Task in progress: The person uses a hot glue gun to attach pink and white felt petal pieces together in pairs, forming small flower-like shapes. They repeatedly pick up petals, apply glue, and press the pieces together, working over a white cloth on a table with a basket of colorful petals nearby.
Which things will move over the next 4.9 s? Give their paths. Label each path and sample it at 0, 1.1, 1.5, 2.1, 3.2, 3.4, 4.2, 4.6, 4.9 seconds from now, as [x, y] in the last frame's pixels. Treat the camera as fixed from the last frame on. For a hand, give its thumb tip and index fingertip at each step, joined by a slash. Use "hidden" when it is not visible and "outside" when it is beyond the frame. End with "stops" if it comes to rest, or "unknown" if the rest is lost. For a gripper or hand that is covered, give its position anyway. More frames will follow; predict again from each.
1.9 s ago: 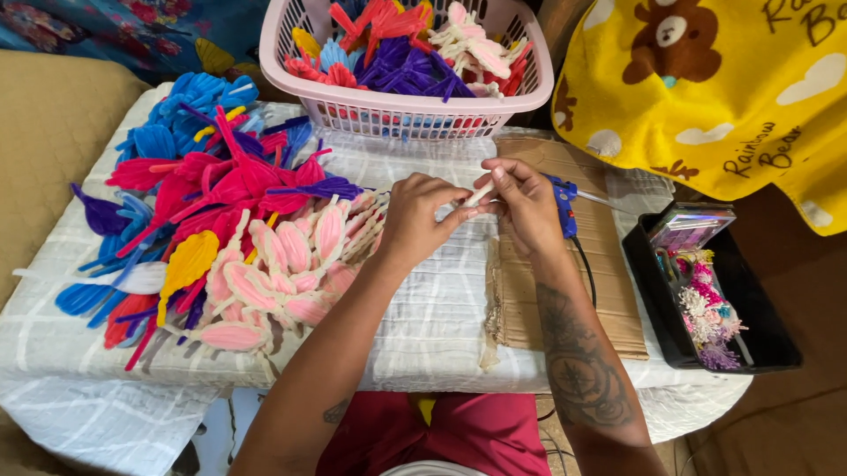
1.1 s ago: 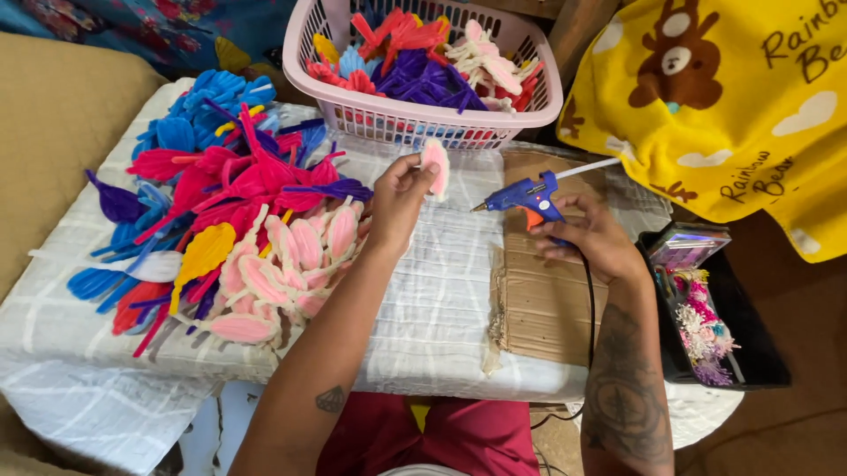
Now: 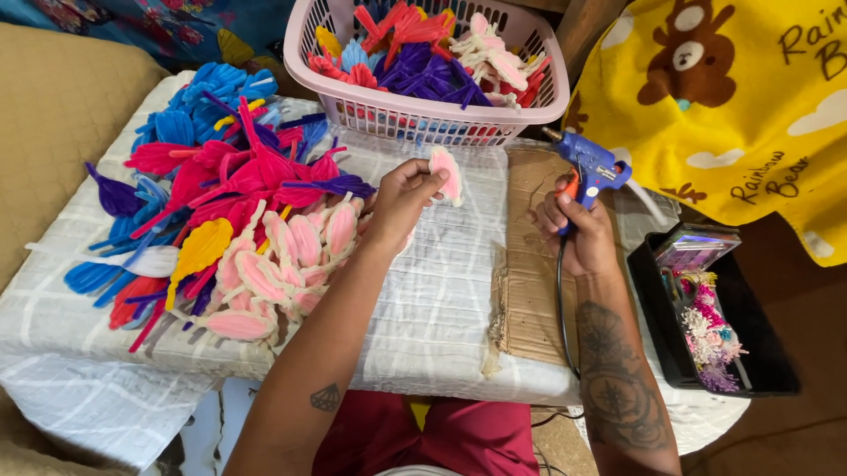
blue hot glue gun: [590, 163] [533, 191] stops
right hand: [562, 197]/[552, 185] [536, 201]/[513, 218] [536, 200]/[514, 222] [534, 199]/[514, 223] [533, 198]/[516, 224] [533, 197]/[517, 226] stops

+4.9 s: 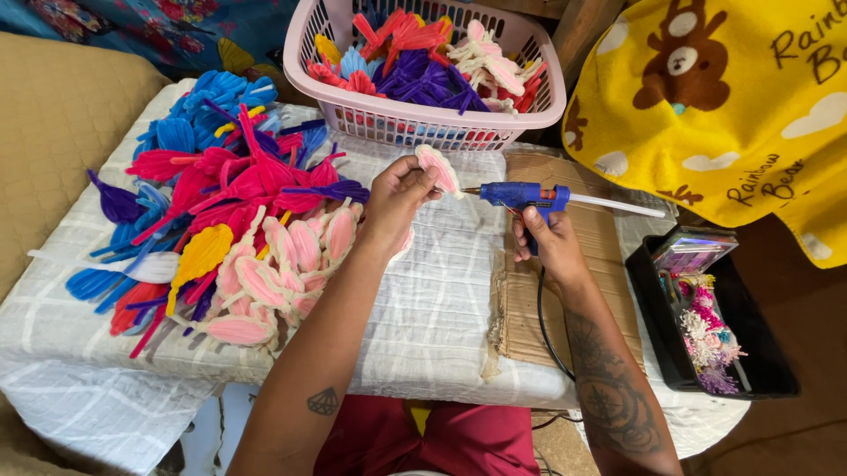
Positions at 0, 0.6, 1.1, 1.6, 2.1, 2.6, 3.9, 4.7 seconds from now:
blue hot glue gun: [528, 197] [527, 198] [538, 183] [550, 214] [562, 221] stops
pink and white petal: [439, 169] [436, 167] [425, 162] [430, 174] [437, 177] [443, 178] [407, 171] [427, 183]
left hand: [436, 170]/[433, 166] [433, 167]/[431, 164] [423, 160]/[421, 160] [430, 172]/[428, 173] [429, 185]/[435, 178] [362, 237]/[375, 203] [403, 164]/[404, 167] [424, 177]/[425, 182]
right hand: [527, 203]/[516, 235] [526, 204]/[515, 235] [548, 190]/[544, 191] [557, 218]/[571, 231] [366, 242]/[354, 240] [361, 218]/[352, 211] [483, 179]/[498, 149] [472, 173]/[480, 162]

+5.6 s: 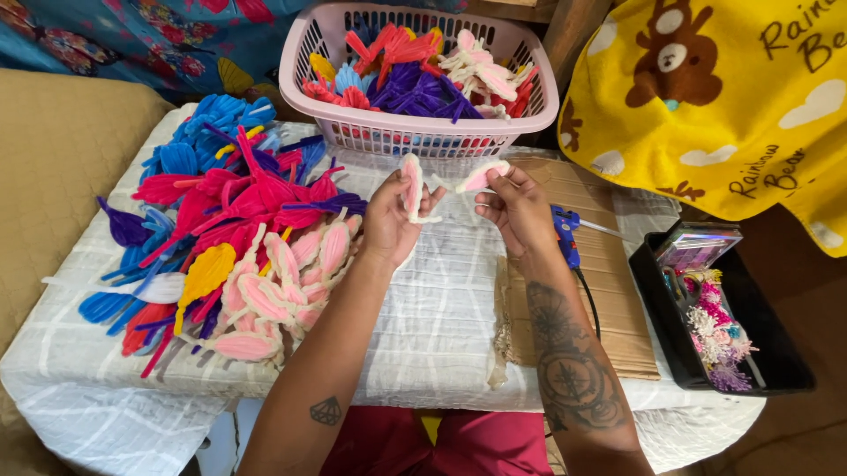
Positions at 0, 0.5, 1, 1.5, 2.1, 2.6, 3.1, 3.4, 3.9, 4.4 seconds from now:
pink and white petal: [412, 185] [427, 177] [431, 179] [429, 177] [429, 177] [427, 178] [430, 179] [434, 171] stops
pink and white petal: [483, 177] [482, 175] [468, 181] [465, 183] [462, 185] [463, 184] [462, 185] [466, 179] [468, 171] [471, 169]
left hand: [412, 178]/[412, 185] [428, 177]/[426, 175] [432, 176]/[428, 172] [433, 178]/[428, 172] [436, 178]/[429, 174] [433, 178]/[426, 174] [437, 179]/[430, 175] [443, 181]/[441, 176] [445, 188]/[442, 180] [447, 188]/[445, 182]
right hand: [491, 173]/[488, 171] [482, 180]/[487, 182] [462, 188]/[467, 177] [459, 191]/[464, 184] [455, 193]/[462, 185] [456, 191]/[463, 186] [453, 195]/[461, 186] [459, 188]/[466, 180] [454, 195]/[463, 176] [459, 188]/[466, 179]

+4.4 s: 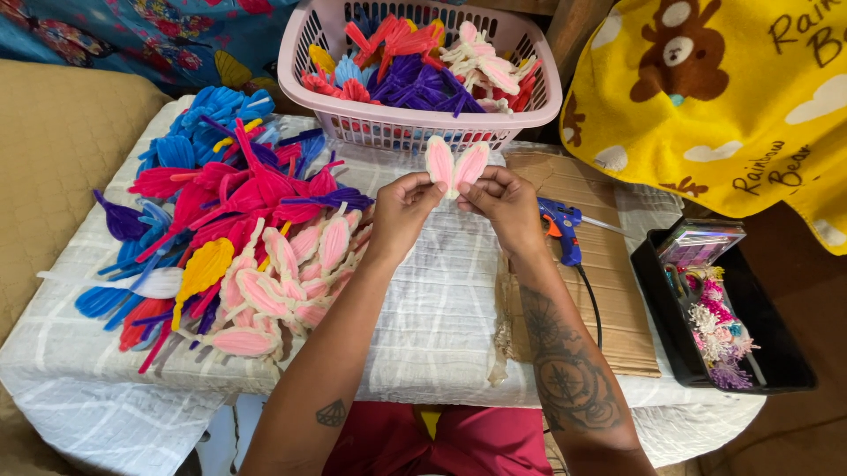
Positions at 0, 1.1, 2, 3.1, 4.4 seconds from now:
right hand: [459, 185]/[467, 175] [458, 184]/[463, 182] [452, 189]/[457, 197] stops

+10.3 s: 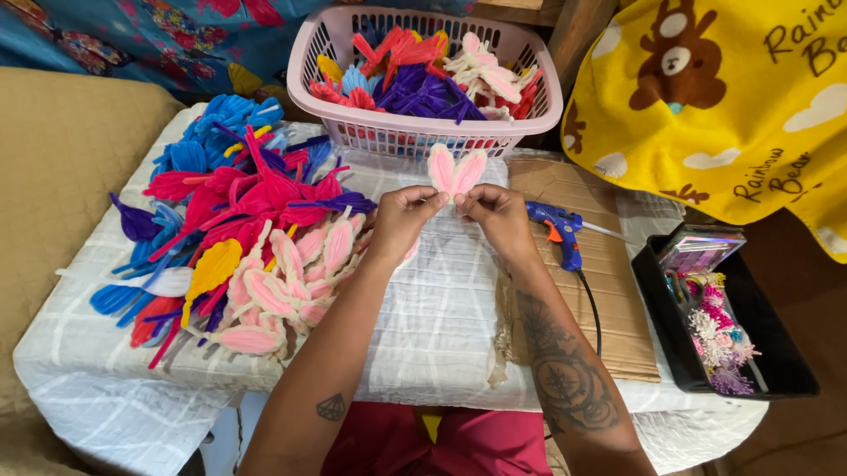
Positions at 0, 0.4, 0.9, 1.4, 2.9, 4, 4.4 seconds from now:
blue hot glue gun: [561, 222] [561, 222] [561, 222] [561, 222] [561, 222] [568, 176] [535, 194]
pink and white petal: [442, 171] [442, 170] [439, 169] [441, 169] [419, 189] [404, 184] [404, 184]
pink and white petal: [468, 172] [469, 172] [468, 172] [470, 171] [449, 189] [430, 186] [430, 181]
left hand: [450, 193]/[445, 190] [452, 193]/[446, 190] [449, 194]/[445, 191] [450, 196]/[444, 193] [445, 192]/[438, 187] [429, 180]/[423, 179] [428, 178]/[423, 175]
right hand: [455, 195]/[461, 202] [455, 195]/[461, 203] [454, 196]/[460, 202] [455, 196]/[460, 202] [448, 212]/[450, 212] [551, 204]/[556, 200] [511, 214]/[519, 225]

